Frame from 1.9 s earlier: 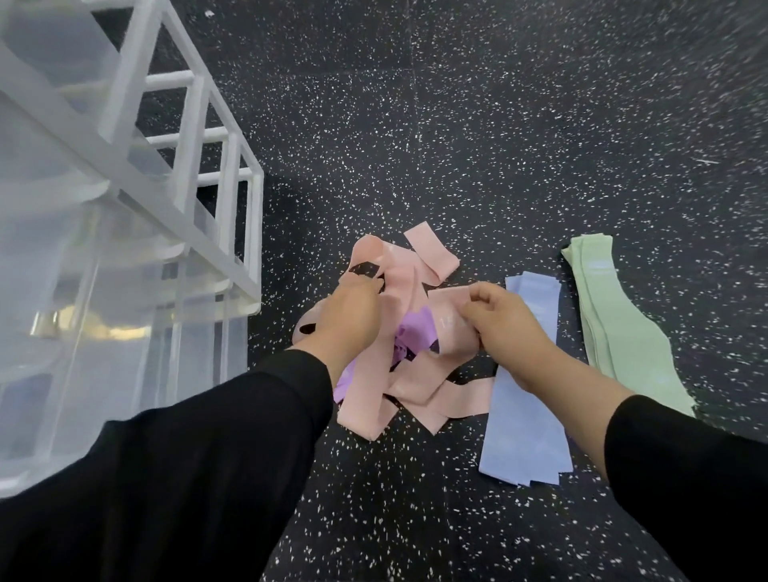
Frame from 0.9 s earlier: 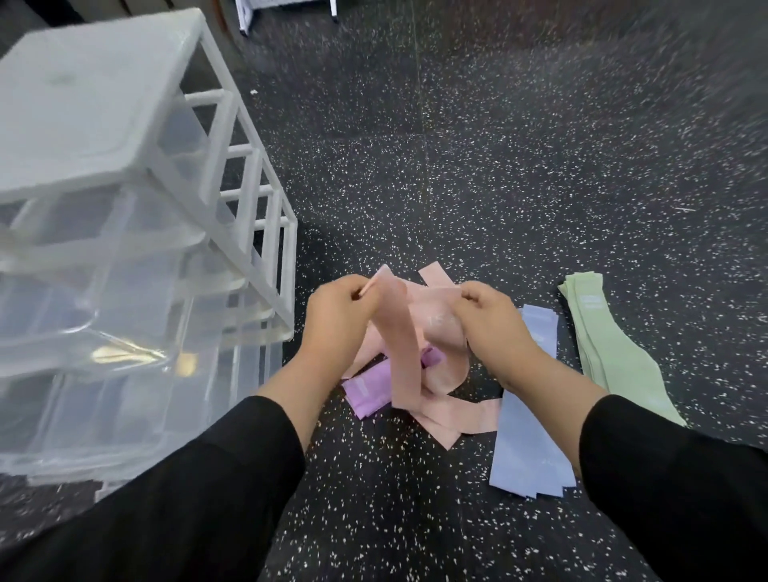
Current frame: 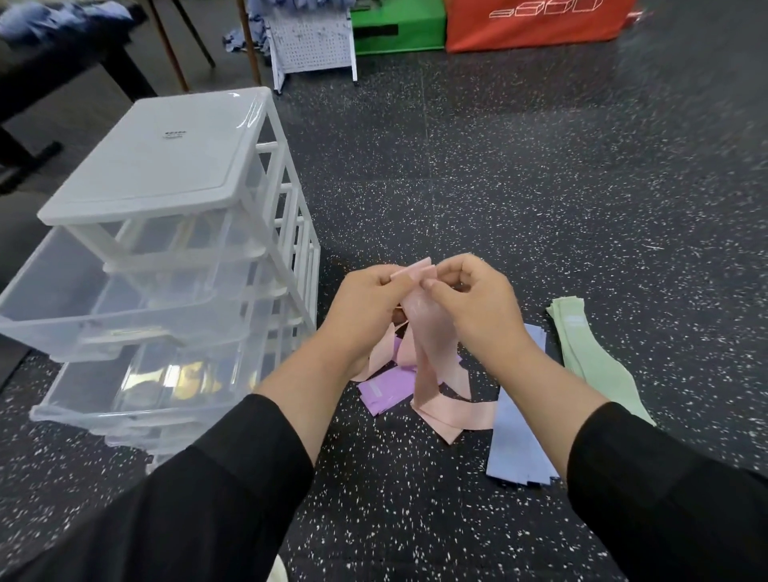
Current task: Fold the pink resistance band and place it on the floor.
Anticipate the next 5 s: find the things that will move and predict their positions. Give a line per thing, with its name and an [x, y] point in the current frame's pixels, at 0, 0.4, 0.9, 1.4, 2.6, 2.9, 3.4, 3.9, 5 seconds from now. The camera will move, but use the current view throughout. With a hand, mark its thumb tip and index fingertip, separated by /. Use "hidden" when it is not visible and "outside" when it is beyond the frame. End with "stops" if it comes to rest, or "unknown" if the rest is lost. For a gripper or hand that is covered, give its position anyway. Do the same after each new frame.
pink resistance band bunch: [428, 324] [417, 312] [430, 358] [387, 349] [389, 339] [381, 360] [396, 375] [392, 368] [399, 365]
pink resistance band: [434, 330] [418, 314] hidden hidden hidden hidden hidden hidden hidden
pink resistance band: [454, 415] [454, 415] [454, 415] [428, 408] [445, 369] [450, 347] [416, 340] [407, 349] [411, 353]
left hand: [423, 268]/[431, 286] [417, 280]/[423, 284] [425, 326]/[421, 341] [372, 313]/[381, 317] [370, 312]/[382, 318] [370, 326]/[384, 328] [381, 341]/[391, 343] [383, 338]/[395, 335] [376, 333]/[389, 338]
right hand: [429, 278]/[431, 276] [430, 283]/[426, 285] [484, 391]/[479, 388] [432, 409]/[432, 405] [435, 339]/[439, 352] [443, 322]/[432, 324] [427, 338]/[420, 356] [403, 335]/[408, 340] [409, 322]/[401, 325]

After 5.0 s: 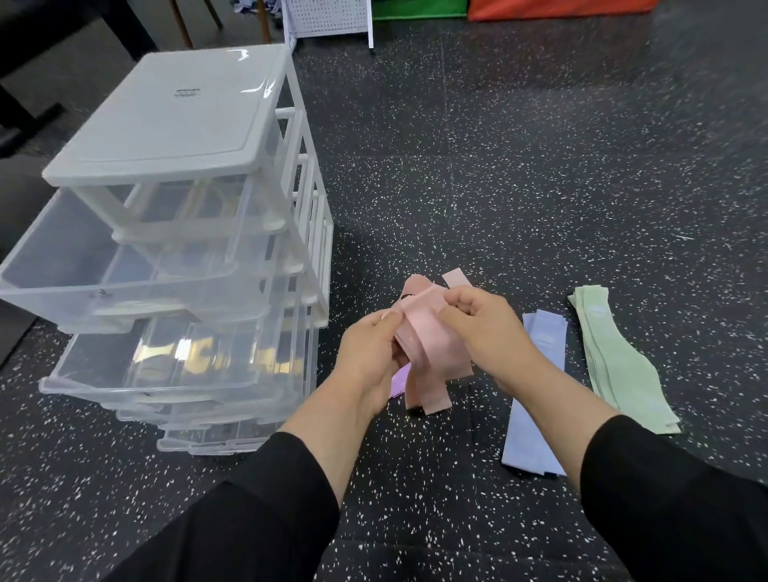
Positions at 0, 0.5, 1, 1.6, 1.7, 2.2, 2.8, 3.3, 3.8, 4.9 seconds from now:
pink resistance band bunch: [426, 350] [446, 345] [491, 309] [519, 313] [521, 321] [497, 344] [490, 357] stops
pink resistance band: [454, 281] [454, 281] [454, 281] [454, 281] [454, 281] [454, 281] [454, 281] [452, 266] [476, 249] [481, 255]
left hand: [401, 316]/[415, 321] [423, 316]/[438, 322] [443, 283]/[452, 275] [466, 369]/[458, 371] [469, 373]/[466, 369] [452, 402]/[458, 366] [448, 370]/[449, 359] [443, 355]/[447, 349] [425, 245]/[420, 229] [462, 288]/[470, 282]
right hand: [437, 306]/[429, 308] [432, 311]/[439, 312] [453, 298]/[440, 313] [506, 288]/[496, 278] [518, 293]/[508, 287] [520, 317]/[517, 314] [470, 319]/[456, 306] [482, 266]/[478, 264] [482, 227]/[482, 220] [487, 229]/[476, 226]

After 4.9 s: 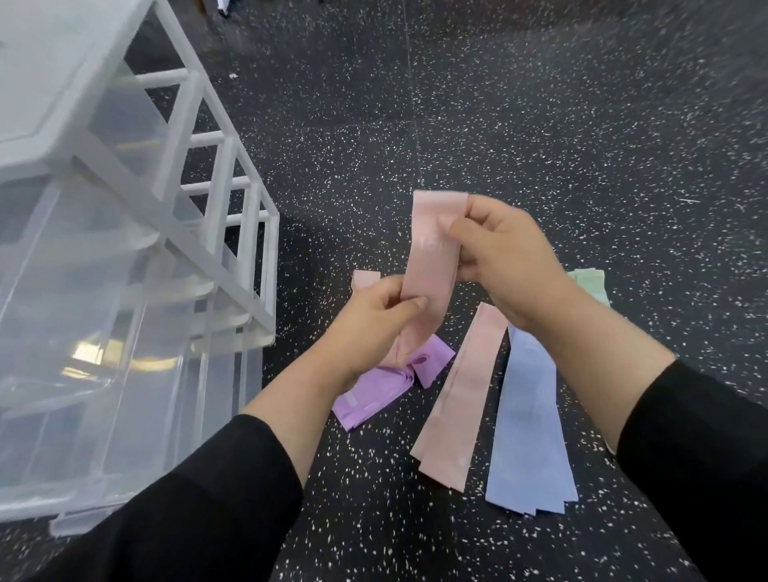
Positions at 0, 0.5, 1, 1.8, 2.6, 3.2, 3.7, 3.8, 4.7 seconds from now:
pink resistance band: [430, 270] [478, 328] [458, 408] [458, 408] [458, 408] [458, 408] [458, 408] [458, 408] hidden
pink resistance band: [400, 335] [400, 335] [400, 335] [387, 290] [393, 290] [417, 307] [455, 264] [458, 301] [461, 397]
left hand: [418, 302]/[429, 291] [423, 407]/[433, 392] [428, 418]/[419, 408] [341, 340]/[334, 312] [365, 295]/[388, 298] [413, 255]/[406, 252] [437, 372]/[432, 371] [431, 384]/[425, 385] [370, 358]/[356, 333]
right hand: [444, 222]/[428, 219] [524, 259]/[516, 268] [444, 311]/[449, 292] [399, 268]/[400, 286] [414, 292]/[415, 307] [420, 270]/[419, 277] [487, 188]/[480, 185] [501, 209]/[492, 207] [400, 331]/[401, 313]

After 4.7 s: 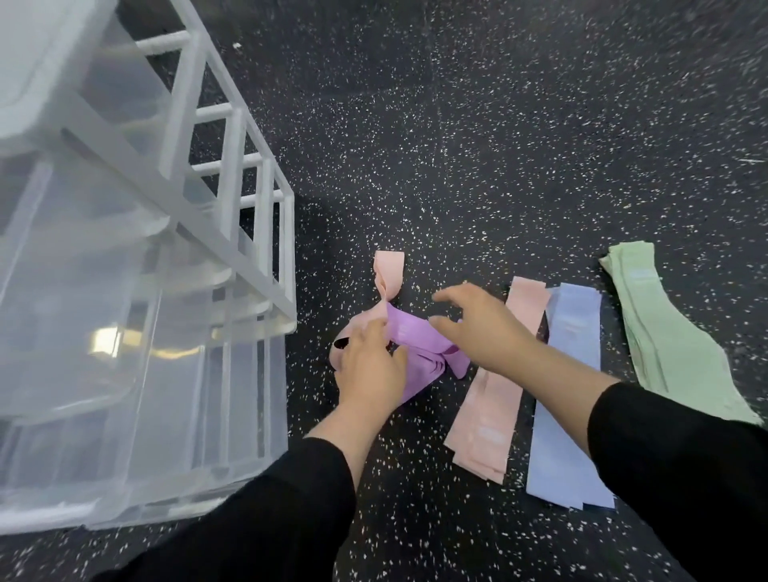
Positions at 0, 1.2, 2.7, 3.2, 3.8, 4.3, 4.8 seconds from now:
pink resistance band: [370, 314] [408, 295] [406, 338] [399, 315] [367, 304] [405, 282] [488, 336]
left hand: [399, 346]/[383, 319] [420, 309]/[435, 322] [336, 285]/[361, 302] [359, 279]/[384, 312] [359, 278]/[387, 289] [399, 304]/[399, 313] [434, 435]/[457, 414]
right hand: [432, 317]/[432, 297] [441, 270]/[424, 283] [394, 272]/[389, 273] [409, 258]/[382, 247] [367, 314]/[336, 277] [414, 205]/[391, 211] [562, 220]/[548, 219]

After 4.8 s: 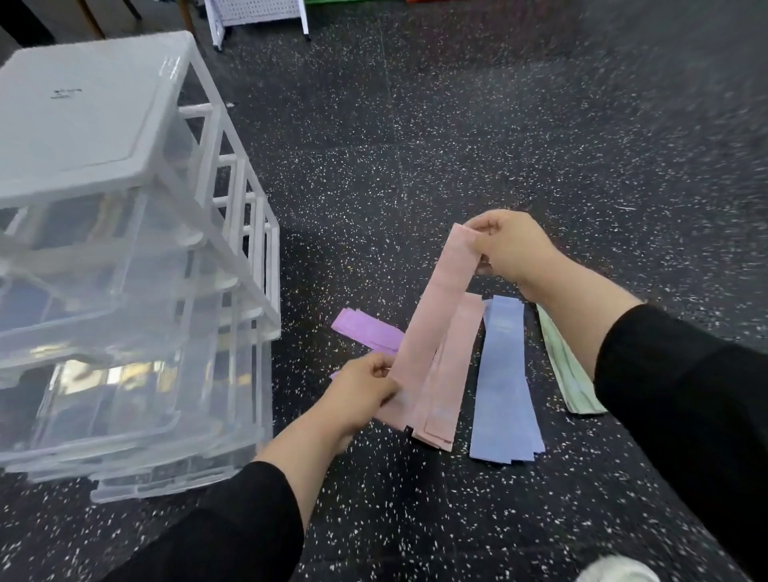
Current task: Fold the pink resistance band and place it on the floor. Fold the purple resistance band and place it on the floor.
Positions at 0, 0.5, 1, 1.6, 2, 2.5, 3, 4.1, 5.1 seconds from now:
pink resistance band: [432, 324] [457, 358] [450, 373] stops
purple resistance band bunch: [370, 334] [370, 334] [370, 334] [370, 334] [370, 334] [370, 334] [376, 341] [340, 280] [322, 312]
purple resistance band: [414, 346] [414, 346] [410, 342] [385, 319] [397, 329] [406, 326] [406, 326] [400, 259] [369, 285]
left hand: [392, 393]/[409, 377] [421, 415]/[429, 392] [379, 382]/[377, 371] [371, 366]/[368, 352] [355, 368]/[350, 357] [346, 322]/[332, 307] [347, 318]/[347, 329] [323, 236]/[330, 236] [285, 140]/[324, 155]
right hand: [472, 238]/[463, 237] [489, 282]/[477, 282] [413, 337]/[409, 325] [403, 317]/[406, 323] [413, 342]/[414, 320] [402, 362]/[393, 343] [403, 356]/[400, 356] [411, 195]/[382, 199] [294, 144]/[298, 129]

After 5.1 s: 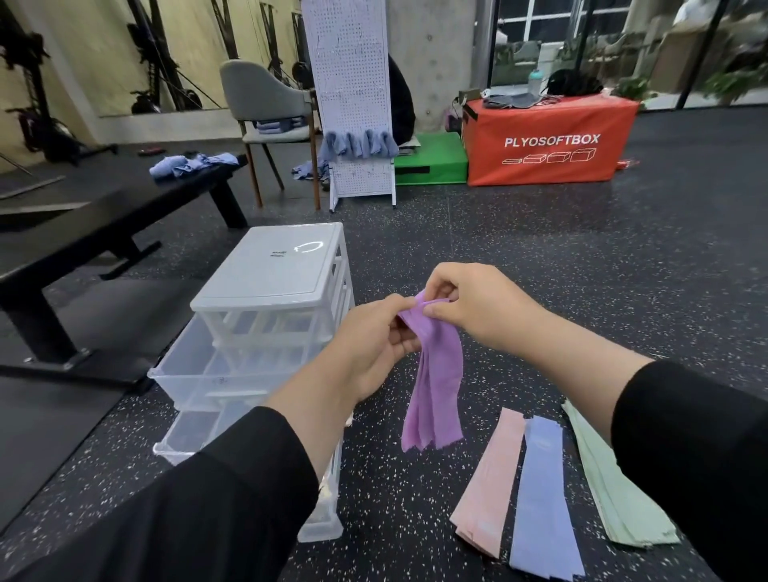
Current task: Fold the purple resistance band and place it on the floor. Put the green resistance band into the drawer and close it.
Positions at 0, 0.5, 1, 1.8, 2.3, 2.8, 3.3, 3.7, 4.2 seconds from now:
purple resistance band bunch: [427, 378] [423, 383] [406, 361] [442, 397] [434, 413] [435, 411] [436, 421] [437, 432] [437, 432]
purple resistance band: [444, 374] [434, 379] [410, 361] [442, 398] [434, 413] [435, 411] [436, 421] hidden hidden
left hand: [419, 306]/[431, 311] [415, 308]/[432, 314] [407, 303]/[410, 297] [426, 439]/[426, 450] [420, 454]/[424, 464] [425, 446]/[429, 452] [421, 449]/[421, 442] [436, 433]/[434, 427] [499, 445]/[497, 445]
right hand: [423, 308]/[425, 303] [414, 319]/[420, 313] [407, 295]/[415, 299] [457, 324]/[459, 327] [451, 343]/[450, 345] [447, 349]/[448, 351] [450, 360]/[457, 349] [490, 369]/[497, 368] [588, 414]/[590, 415]

